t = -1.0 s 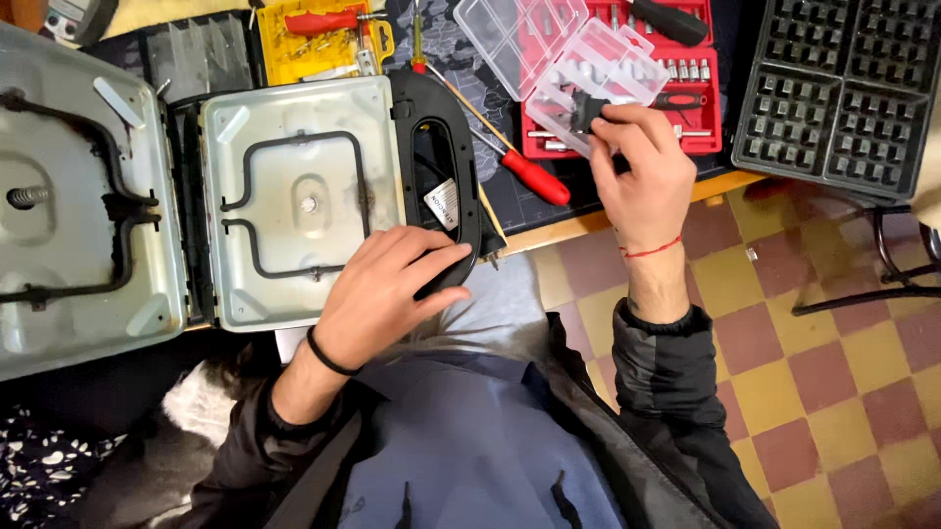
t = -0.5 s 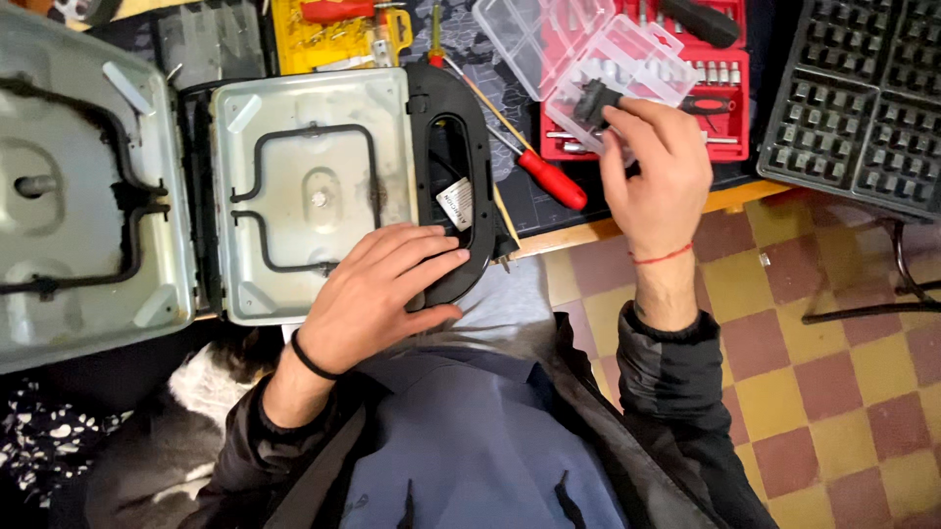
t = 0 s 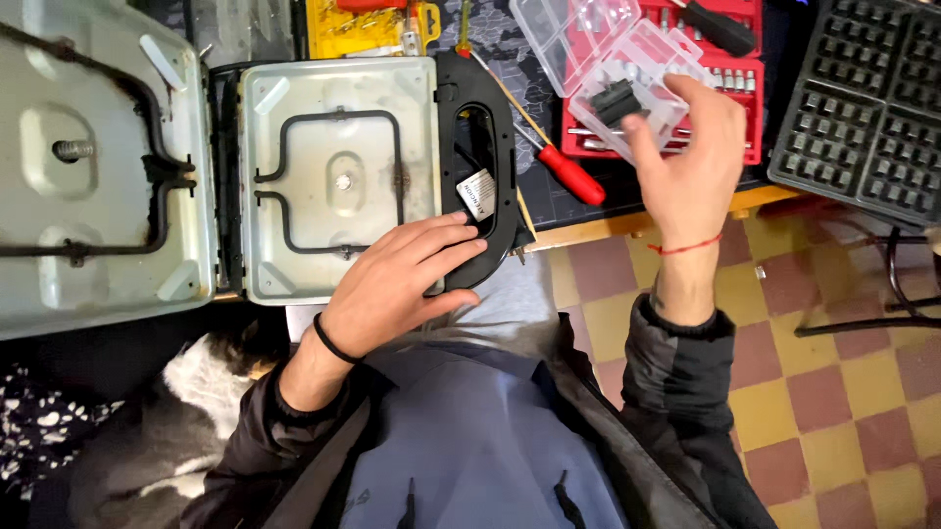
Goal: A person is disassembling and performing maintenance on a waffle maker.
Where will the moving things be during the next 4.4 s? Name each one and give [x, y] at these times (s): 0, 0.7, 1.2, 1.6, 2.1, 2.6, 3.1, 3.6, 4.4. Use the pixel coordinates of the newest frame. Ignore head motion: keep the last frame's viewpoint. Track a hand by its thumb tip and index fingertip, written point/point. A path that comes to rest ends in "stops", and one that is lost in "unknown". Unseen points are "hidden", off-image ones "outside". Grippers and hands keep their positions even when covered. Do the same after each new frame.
small black plastic latch piece: [615, 101] [631, 88] [725, 73] [658, 69] [662, 72] [654, 57] stops
left hand: [478, 301]/[481, 247] [478, 299]/[487, 244] [482, 282]/[487, 239] [488, 266]/[489, 231] [484, 271]/[486, 236] [485, 289]/[487, 237] [475, 291]/[473, 233] [472, 239]/[461, 154] [464, 236]/[479, 93]
right hand: [632, 116]/[667, 82] [647, 95]/[661, 81] [746, 64]/[762, 54] [681, 58]/[685, 48] [684, 86]/[683, 84] [653, 85]/[676, 61] [500, 184]/[503, 144] [496, 181]/[499, 140] [484, 278]/[492, 200]

